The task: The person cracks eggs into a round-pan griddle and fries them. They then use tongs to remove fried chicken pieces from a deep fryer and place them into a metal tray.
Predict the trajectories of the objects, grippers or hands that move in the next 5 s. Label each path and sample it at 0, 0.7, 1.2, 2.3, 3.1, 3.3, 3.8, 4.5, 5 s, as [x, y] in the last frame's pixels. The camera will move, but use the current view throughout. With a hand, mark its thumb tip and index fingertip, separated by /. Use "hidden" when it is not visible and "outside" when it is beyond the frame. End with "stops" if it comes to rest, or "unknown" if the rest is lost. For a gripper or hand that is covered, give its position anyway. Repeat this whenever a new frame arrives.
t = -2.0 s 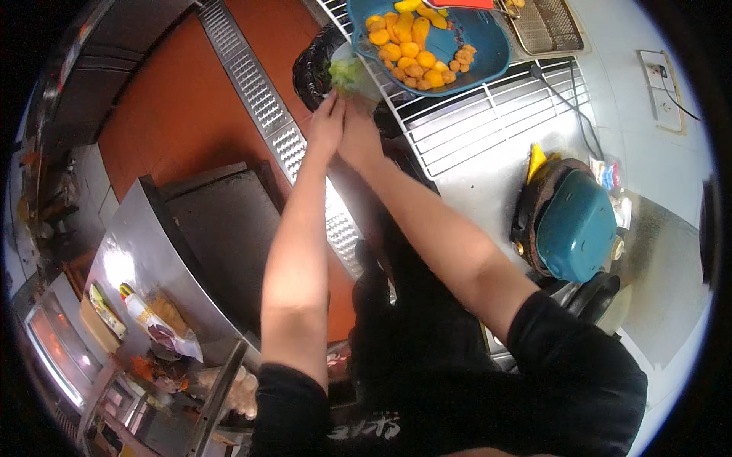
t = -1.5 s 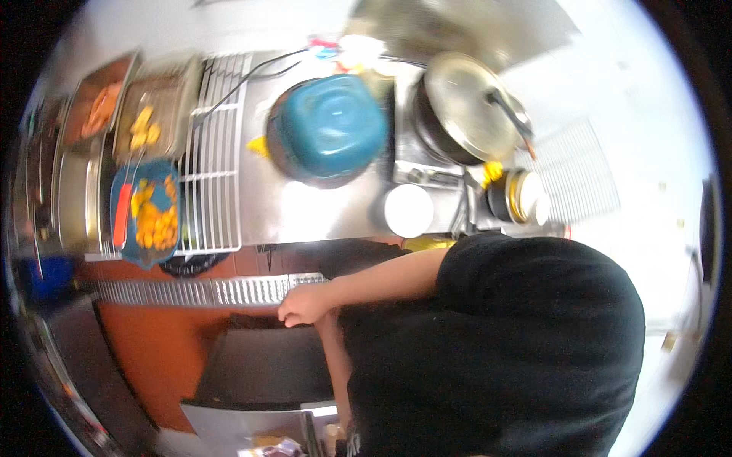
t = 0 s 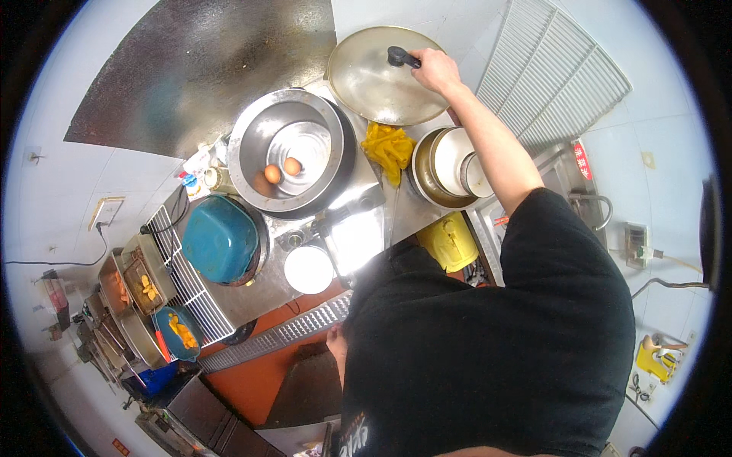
metal pot lid with black handle: [387, 75] [387, 80] [382, 81] [401, 68] stops
tray of eggs: [392, 431] [392, 431] [392, 431] [392, 431] [427, 431] [443, 427] [431, 414] [286, 156] [260, 151]
clear plastic egg tray cover: hidden hidden hidden [403, 435] [428, 439] [443, 434] [433, 422] [286, 157] [260, 151]
left hand: [337, 325]/[339, 324] [345, 328]/[347, 329] [353, 332]/[354, 331] [429, 441]/[432, 438] [444, 435]/[436, 435] [464, 426]/[453, 424] [441, 427]/[424, 418] [315, 180]/[294, 183] [278, 213]/[262, 212]
right hand: [418, 69]/[410, 55] [390, 67]/[403, 63] [381, 66]/[400, 64] [426, 433]/[422, 425] [433, 431]/[417, 430] [445, 428]/[430, 426] [441, 406]/[430, 393] [309, 90]/[292, 87] [296, 147]/[275, 133]

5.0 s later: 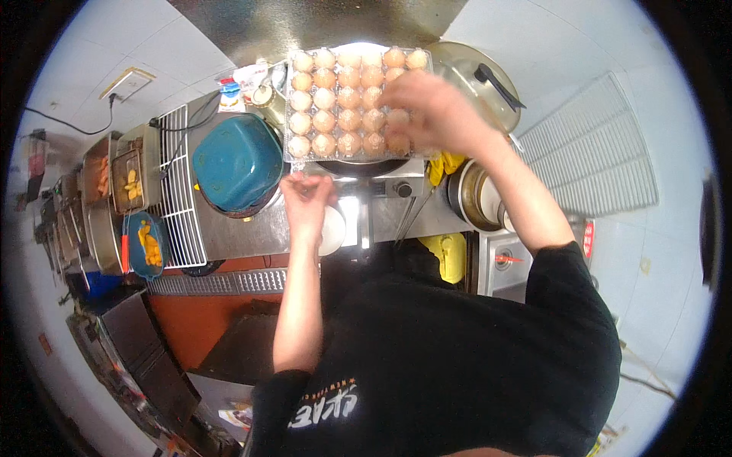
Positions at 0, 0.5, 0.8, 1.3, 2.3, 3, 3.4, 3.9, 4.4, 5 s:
tray of eggs: [357, 103] [333, 112] [335, 110] [346, 108] [355, 117] [347, 109] stops
clear plastic egg tray cover: [357, 103] [328, 114] [328, 114] [335, 113] [321, 80] [275, 143] [191, 336] [168, 276] hidden hidden
left hand: [331, 175]/[308, 165] [318, 165]/[289, 143] [317, 165]/[287, 144] [324, 162]/[290, 145] [315, 158]/[289, 147] [230, 252]/[239, 204] [223, 349]/[218, 351] [178, 278]/[172, 289] [245, 322]/[248, 325] [176, 201]/[188, 196]
right hand: [397, 119]/[384, 94] [339, 161]/[322, 136] [334, 159]/[311, 135] [340, 157]/[317, 132] [350, 62]/[335, 44] [355, 160]/[353, 89] [217, 353]/[189, 321] [210, 315]/[210, 304] [203, 276]/[212, 274] [211, 160]/[236, 138]

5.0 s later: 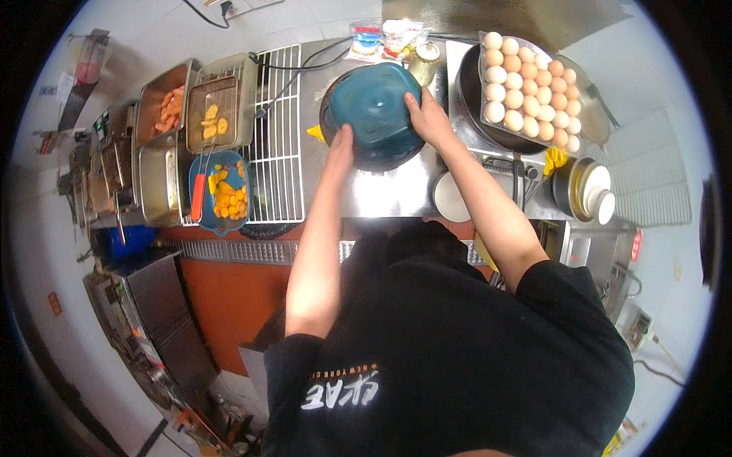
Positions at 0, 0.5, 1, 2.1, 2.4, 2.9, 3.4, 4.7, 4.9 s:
empty teal plastic basin: [376, 110] [312, 207] [297, 186] [290, 183] stops
small oil bowl: hidden [373, 115] [373, 115] [377, 122] [394, 172] [403, 208] [369, 222] [412, 202] [412, 202]
pink silicone spatula: hidden [367, 101] [367, 101] [368, 106] [388, 149] [399, 198] [361, 210] hidden hidden
pink basting brush: hidden [380, 100] [380, 100] [381, 106] [400, 149] [408, 199] [368, 205] hidden hidden
thin yellow stick: hidden [382, 124] [382, 124] [386, 130] [405, 185] [409, 220] [383, 230] [420, 218] [420, 218]
left hand: [347, 130]/[341, 133] [260, 251]/[270, 220] [254, 220]/[255, 216] [269, 231]/[289, 235] [292, 252]/[296, 255] [288, 272]/[282, 278] [274, 229]/[287, 230] [304, 250]/[310, 256] [309, 255]/[313, 260]
right hand: [406, 98]/[426, 87] [390, 205]/[388, 177] [316, 206]/[321, 184] [394, 131]/[394, 130] [411, 181]/[410, 181] [417, 216]/[417, 211] [386, 222]/[388, 225] [459, 209]/[452, 209] [474, 219]/[467, 218]

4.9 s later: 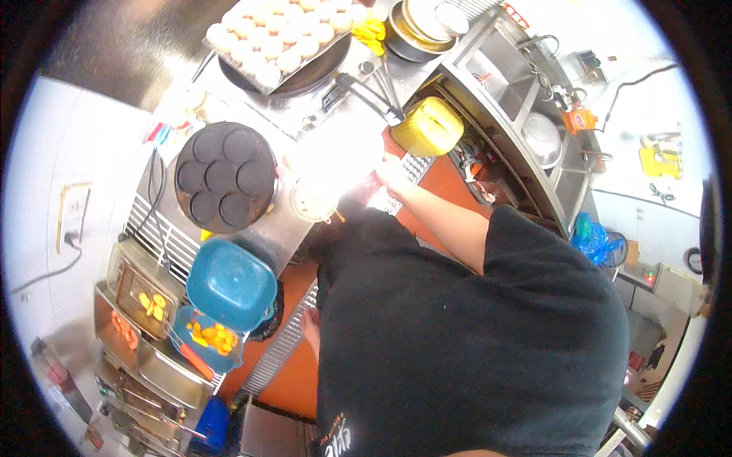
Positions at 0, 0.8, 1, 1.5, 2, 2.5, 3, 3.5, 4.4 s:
pink silicone spatula: hidden [311, 181] [311, 181] [311, 181] [311, 181] [311, 181] [311, 181] [311, 181] [292, 189]
white bowl with dark exterior: [355, 157] [507, 96] [498, 82] [500, 74] [504, 81] stops
left hand: [305, 308]/[312, 308] [355, 223]/[354, 230] [394, 201]/[392, 210] [447, 192]/[446, 202] [429, 220]/[427, 227] [329, 248]/[320, 240] [322, 230]/[319, 223] [408, 288]/[412, 288] [346, 333]/[352, 328]
right hand: [368, 154]/[364, 159] [513, 105]/[507, 106] [501, 86]/[497, 84] [501, 75]/[497, 76] [478, 71]/[476, 75] [436, 168]/[429, 165] [441, 156]/[438, 155] [437, 139]/[438, 143] [294, 248]/[297, 242]

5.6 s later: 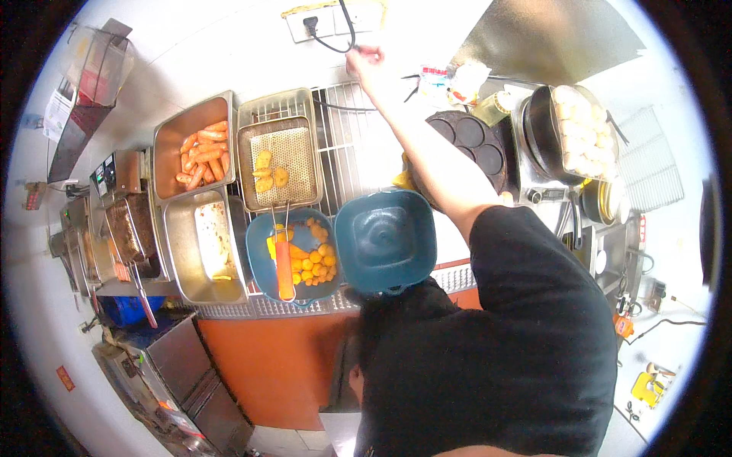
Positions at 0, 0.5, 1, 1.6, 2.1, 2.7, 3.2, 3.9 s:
pink silicone spatula: hidden hidden hidden [498, 256] [499, 225] [510, 222] [401, 247] [397, 251]
thin yellow stick: [501, 247] [501, 247] [501, 247] [501, 247] [501, 247] [513, 255] [410, 236] [412, 242]
black power plug with cord: [356, 53] [358, 32] [346, 30] [353, 34] [359, 36] stops
left hand: [360, 367]/[360, 366] [352, 367]/[351, 364] [348, 364]/[348, 361] [346, 360]/[349, 358] [365, 342]/[366, 341] [426, 318]/[420, 313] [426, 314]/[420, 310] [483, 268]/[472, 260]
right hand: [349, 56]/[357, 56] [348, 34]/[363, 31] [338, 29]/[360, 32] [476, 96]/[475, 92] [508, 235]/[515, 237] [525, 243]/[523, 251] [439, 260]/[437, 255] [534, 225]/[532, 225]

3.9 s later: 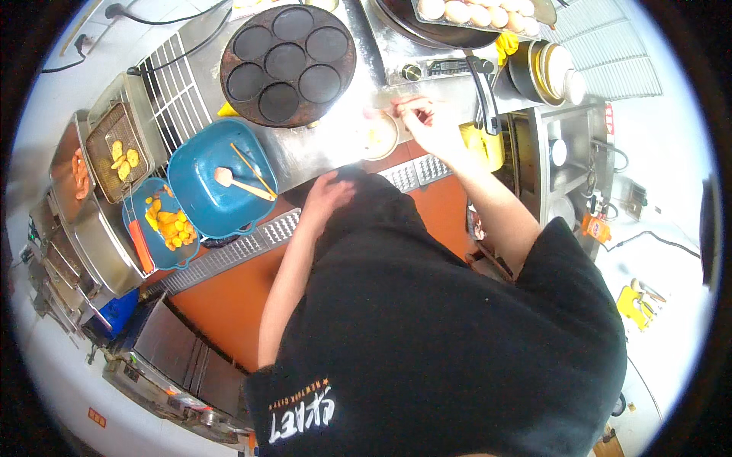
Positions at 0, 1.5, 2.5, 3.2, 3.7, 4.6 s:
pink basting brush: [387, 112] [380, 114] [369, 79] [280, 112] [367, 119] [295, 66]
left hand: [343, 184]/[336, 174] [283, 265]/[284, 262] [291, 276]/[293, 276] [286, 280]/[291, 277] [289, 276]/[292, 274] [294, 275]/[296, 275]
right hand: [400, 113]/[396, 113] [384, 111]/[385, 112] [371, 65]/[374, 69] [262, 108]/[277, 108] [362, 110]/[373, 111] [281, 63]/[289, 59]

